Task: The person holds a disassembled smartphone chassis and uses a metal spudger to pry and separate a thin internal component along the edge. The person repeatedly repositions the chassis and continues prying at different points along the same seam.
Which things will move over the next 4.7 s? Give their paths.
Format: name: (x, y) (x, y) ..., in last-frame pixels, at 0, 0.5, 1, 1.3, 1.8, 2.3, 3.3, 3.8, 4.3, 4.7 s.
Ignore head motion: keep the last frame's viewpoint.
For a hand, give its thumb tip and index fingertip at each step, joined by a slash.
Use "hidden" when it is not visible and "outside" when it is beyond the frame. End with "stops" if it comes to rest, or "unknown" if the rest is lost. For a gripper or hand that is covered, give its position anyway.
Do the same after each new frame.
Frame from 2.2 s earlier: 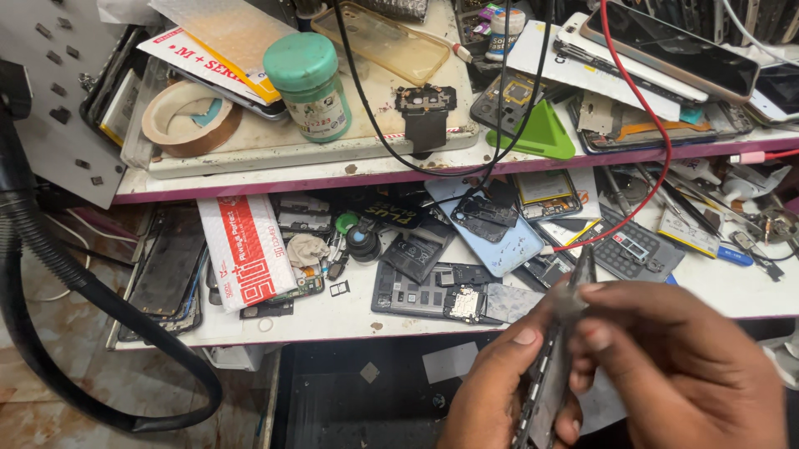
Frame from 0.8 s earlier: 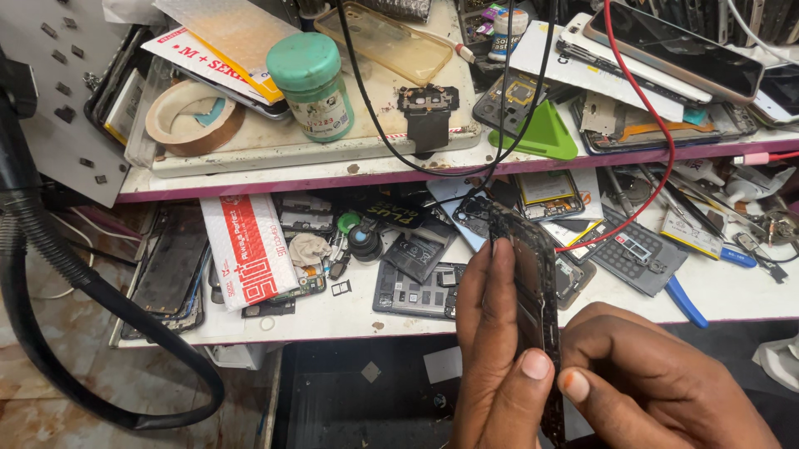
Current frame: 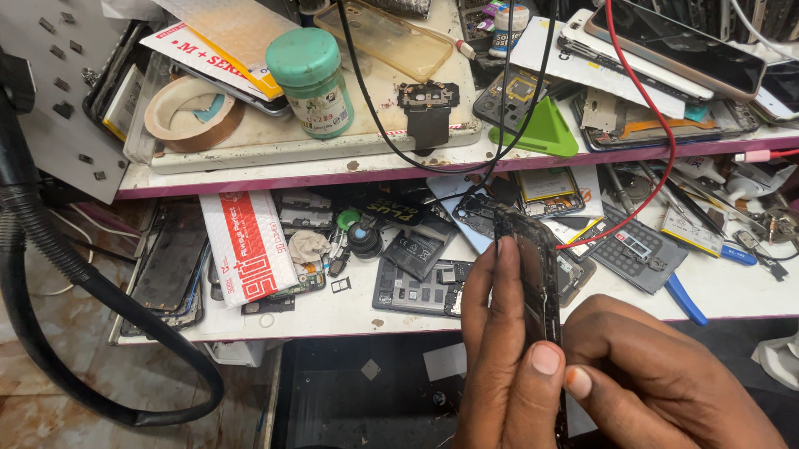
black and silver smartphone chassis: (539, 322) (534, 322) (527, 321) (520, 320) (520, 321) (533, 321) (562, 327) (561, 328) (556, 328) (554, 328)
thin flat metal spudger: hidden (561, 338) (577, 326) (612, 319) (636, 314) (593, 311) hidden hidden (600, 317) (635, 307)
left hand: (534, 346)/(505, 250) (523, 338)/(499, 249) (518, 333)/(491, 249) (509, 327)/(478, 246) (505, 313)/(469, 246) (538, 336)/(476, 252) (571, 349)/(535, 253) (567, 346)/(537, 255) (560, 342)/(530, 253) (563, 340)/(530, 252)
right hand: (570, 379)/(572, 374) (585, 360)/(598, 363) (620, 360)/(617, 360) (672, 341)/(659, 350) (649, 331)/(679, 361) (604, 354)/(575, 329) (594, 378)/(615, 373) (600, 374)/(608, 369) (624, 365)/(631, 359) (660, 353)/(659, 350)

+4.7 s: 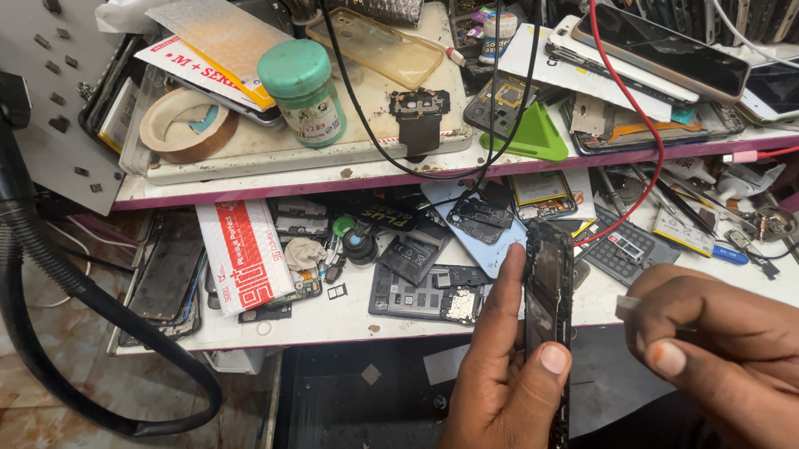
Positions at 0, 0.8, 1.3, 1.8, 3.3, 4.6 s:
black and silver smartphone chassis: (548, 331) (544, 329) (540, 325) (554, 333) (565, 337) (581, 349)
thin flat metal spudger: (629, 308) (634, 292) (600, 320) (586, 312) (611, 298) hidden
left hand: (557, 343)/(524, 255) (553, 340)/(515, 256) (558, 341)/(521, 258) (584, 361)/(534, 263) (574, 353)/(535, 264) (598, 372)/(558, 268)
right hand: (655, 353)/(654, 351) (628, 337)/(613, 302) (592, 356)/(584, 329) (597, 347)/(593, 343) (634, 332)/(630, 333) (623, 341)/(633, 336)

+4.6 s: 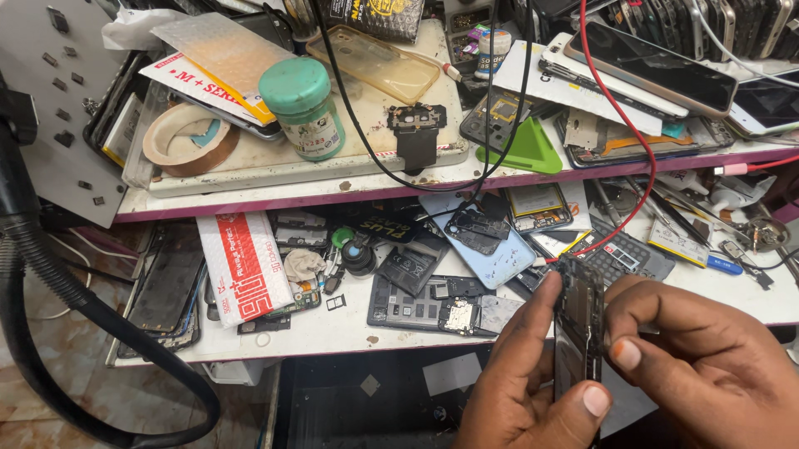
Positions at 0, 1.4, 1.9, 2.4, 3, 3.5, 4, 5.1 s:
black and silver smartphone chassis: (578, 362) (568, 357) (571, 358) (570, 357) (560, 350) (562, 352) (508, 349) (586, 380)
thin flat metal spudger: hidden hidden hidden (605, 300) (598, 307) (608, 304) (682, 302) (651, 283)
left hand: (594, 385)/(554, 281) (585, 380)/(544, 279) (586, 374)/(544, 279) (583, 376)/(545, 280) (573, 371)/(534, 279) (578, 375)/(538, 279) (442, 308)/(541, 292) (539, 367)/(565, 295)
right hand: (620, 353)/(630, 348) (606, 353)/(602, 344) (609, 352)/(608, 342) (624, 338)/(621, 334) (605, 350)/(598, 329) (623, 342)/(625, 335) (680, 348)/(668, 313) (633, 299)/(652, 279)

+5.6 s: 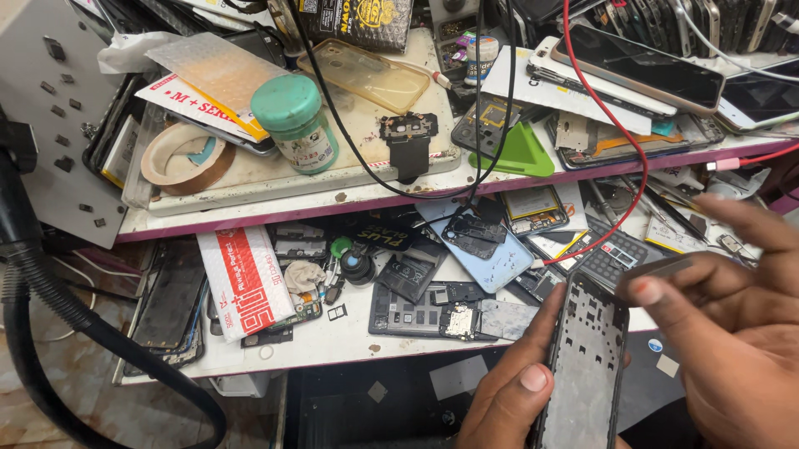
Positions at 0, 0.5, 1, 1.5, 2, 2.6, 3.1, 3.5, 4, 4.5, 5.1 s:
black and silver smartphone chassis: (584, 377) (585, 384) (584, 385) (585, 386) (573, 382) (572, 390) (580, 391) (572, 385) (576, 385) (576, 386) (585, 390)
thin flat metal spudger: (657, 269) (656, 265) (633, 296) (630, 296) (620, 299) (613, 306) (611, 306) (624, 307) (617, 294) (613, 294) (615, 302)
left hand: (532, 363)/(561, 290) (541, 373)/(567, 292) (547, 396)/(575, 292) (562, 400)/(568, 292) (567, 390)/(565, 296) (553, 389)/(563, 305) (541, 381)/(583, 307) (532, 382)/(571, 300) (539, 388)/(566, 307) (545, 388)/(565, 301) (556, 392)/(580, 305)
right hand: (650, 287)/(693, 225) (669, 270)/(671, 253) (618, 307)/(614, 292) (612, 305)/(613, 297) (603, 303)/(590, 307) (591, 316)/(587, 300) (586, 313)/(587, 299) (603, 315)/(607, 294) (604, 307)/(598, 293) (594, 301)/(594, 295) (597, 311)/(598, 306)

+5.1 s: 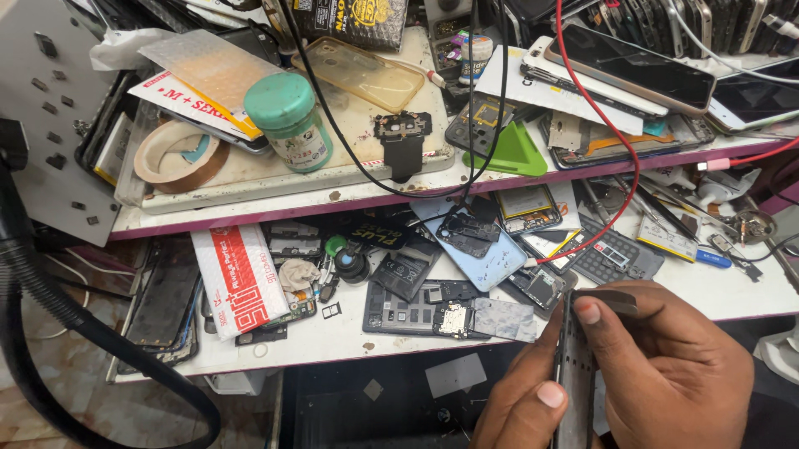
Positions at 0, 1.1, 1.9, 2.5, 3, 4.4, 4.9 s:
black and silver smartphone chassis: (576, 387) (575, 385) (565, 391) (539, 389) (529, 383) (525, 366) (511, 373)
thin flat metal spudger: (607, 299) (606, 296) (590, 314) (561, 347) hidden (555, 361) (575, 341)
left hand: (547, 388)/(572, 302) (539, 383)/(584, 301) (524, 374)/(580, 321) (507, 341)/(558, 313) (495, 331)/(537, 322) (490, 318)/(526, 350) (508, 323)/(505, 294)
right hand: (589, 308)/(590, 303) (588, 302)/(592, 290) (567, 316)/(574, 305) (543, 351)/(544, 335) (528, 377)/(532, 363) outside (581, 404)/(568, 385)

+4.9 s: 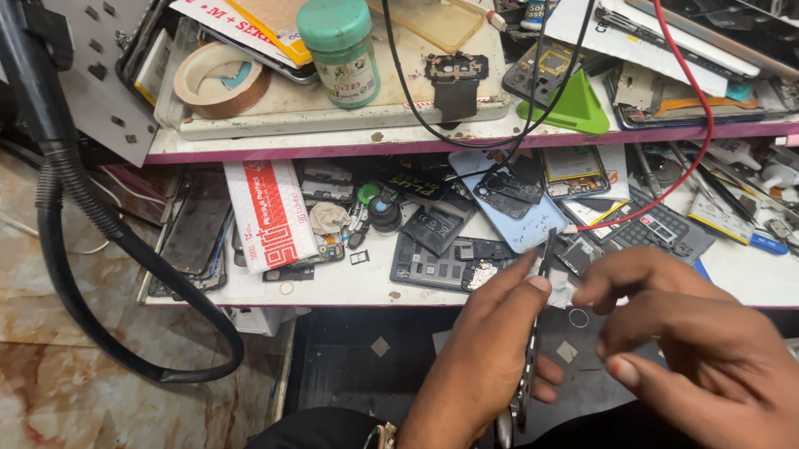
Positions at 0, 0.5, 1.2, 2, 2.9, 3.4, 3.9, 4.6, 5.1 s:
black and silver smartphone chassis: (534, 337) (567, 316) (543, 362) (562, 373) (554, 362) (559, 370) (574, 362) (573, 355) (566, 373)
thin flat metal spudger: (610, 311) (624, 300) (587, 292) (591, 297) (553, 340) (584, 296) (599, 280) (595, 277) (585, 295)
left hand: (541, 286)/(535, 261) (478, 262)/(549, 284) (456, 285)/(525, 268) (493, 302)/(556, 292) (477, 290)/(552, 286) (497, 299)/(552, 288) (486, 311)/(567, 272) (521, 312)/(564, 268) (523, 294)/(575, 272)
right hand: (610, 372)/(599, 352) (601, 322)/(597, 318) (575, 311)/(572, 302) (570, 306)/(572, 301) (531, 349)/(538, 335) (565, 299)/(571, 293) (580, 288)/(585, 286) (582, 289)/(582, 286) (567, 310)/(565, 299)

